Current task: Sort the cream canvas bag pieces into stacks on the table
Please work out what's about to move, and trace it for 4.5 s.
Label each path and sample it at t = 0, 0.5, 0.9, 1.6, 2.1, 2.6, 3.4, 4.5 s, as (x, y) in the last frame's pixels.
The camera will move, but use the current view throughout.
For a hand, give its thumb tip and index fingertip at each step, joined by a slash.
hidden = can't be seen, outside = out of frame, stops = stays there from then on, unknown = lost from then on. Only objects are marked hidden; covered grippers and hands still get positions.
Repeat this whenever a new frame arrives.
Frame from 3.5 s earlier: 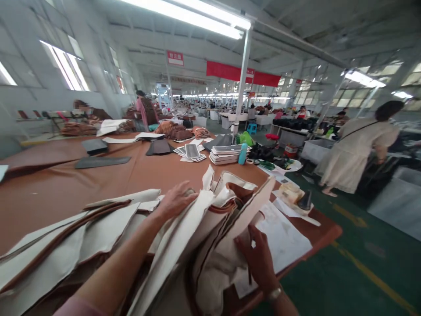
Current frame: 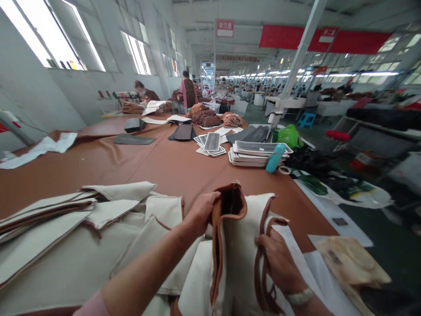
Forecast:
stack of small cream canvas pouches: (247, 250) (253, 268) (313, 280) outside outside outside (256, 189) (245, 192)
cream canvas pouch with brown lining: (203, 205) (203, 205) (222, 220) (244, 302) hidden hidden hidden hidden
brown-trimmed cream canvas pouch: hidden (206, 287) (206, 287) (206, 287) (206, 287) (206, 287) (206, 287) outside
left hand: (221, 193)/(224, 199) (264, 271)/(270, 274) (217, 213)/(215, 213) (259, 241)/(248, 241) (247, 237)/(246, 229) (250, 239)/(247, 235) (178, 237)/(178, 229) outside
right hand: (256, 236)/(260, 242) (272, 261)/(266, 249) (325, 277)/(320, 267) (311, 282)/(276, 290) unknown

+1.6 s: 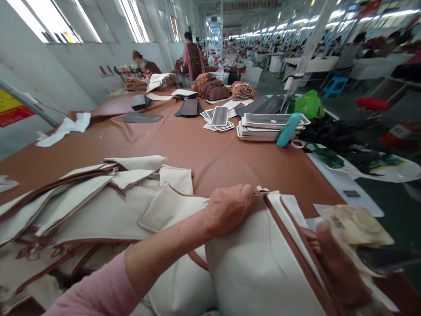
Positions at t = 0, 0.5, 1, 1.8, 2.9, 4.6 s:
stack of small cream canvas pouches: (263, 263) (273, 264) (283, 264) (263, 160) (253, 161) (253, 161)
bunch of brown-trimmed cream pouches: hidden hidden hidden hidden (234, 207) (287, 249)
brown-trimmed cream canvas pouch: (210, 232) (210, 232) (210, 232) (210, 232) (187, 289) (224, 247)
left hand: (257, 197)/(248, 198) (249, 200)/(249, 194) (252, 202)/(250, 199) (185, 195)/(184, 188) (183, 273)/(181, 281) (221, 219)/(222, 222)

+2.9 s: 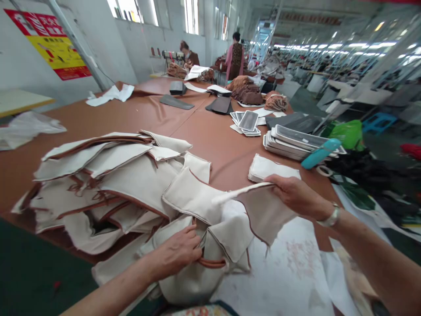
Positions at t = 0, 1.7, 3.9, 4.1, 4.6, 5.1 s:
bunch of brown-trimmed cream pouches: (263, 209) (301, 269) (301, 266) (308, 245) (319, 256) (293, 182)
brown-trimmed cream canvas pouch: (197, 268) (246, 242) hidden hidden hidden hidden
brown-trimmed cream canvas pouch: (194, 195) (194, 195) (246, 155) (286, 222) hidden hidden
small cream canvas pouch: hidden hidden (260, 224) (260, 224) (244, 237) (301, 231)
left hand: (197, 252)/(194, 258) (252, 215)/(250, 218) (248, 170)/(250, 168) (296, 238)/(297, 232) (264, 226)/(255, 224) (298, 229)/(262, 235)
right hand: (272, 188)/(266, 187) (329, 280)/(319, 271) (316, 266)/(306, 263) (305, 252)/(292, 242) (332, 264)/(319, 249) (304, 163)/(306, 155)

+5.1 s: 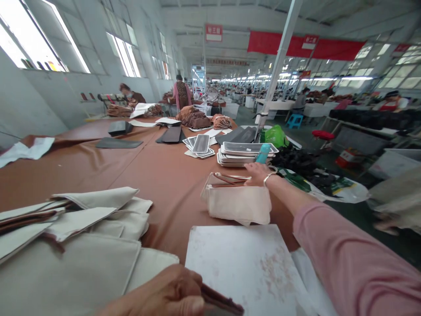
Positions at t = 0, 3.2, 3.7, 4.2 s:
bunch of brown-trimmed cream pouches: (239, 202) hidden hidden outside
bunch of large cream canvas bag pieces: hidden hidden (22, 290) outside
left hand: (207, 302)/outside outside outside outside

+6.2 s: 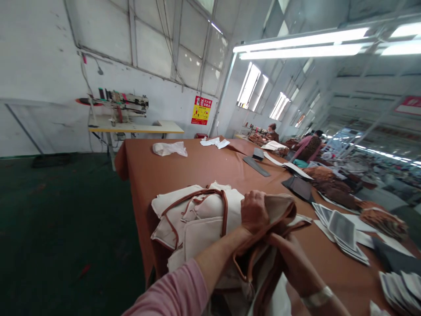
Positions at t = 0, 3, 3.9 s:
bunch of large cream canvas bag pieces: (263, 250) outside outside
right hand: (265, 236)/(262, 230) outside outside

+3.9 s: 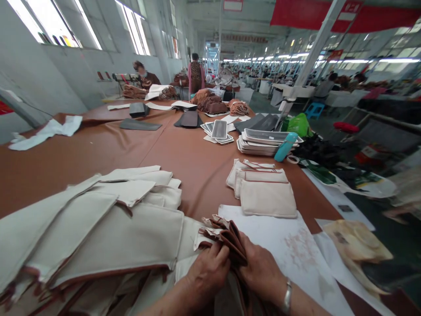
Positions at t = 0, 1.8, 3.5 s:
bunch of large cream canvas bag pieces: (224, 255) (240, 264) hidden
right hand: (243, 265)/(237, 234) (249, 241)/(241, 233) unknown

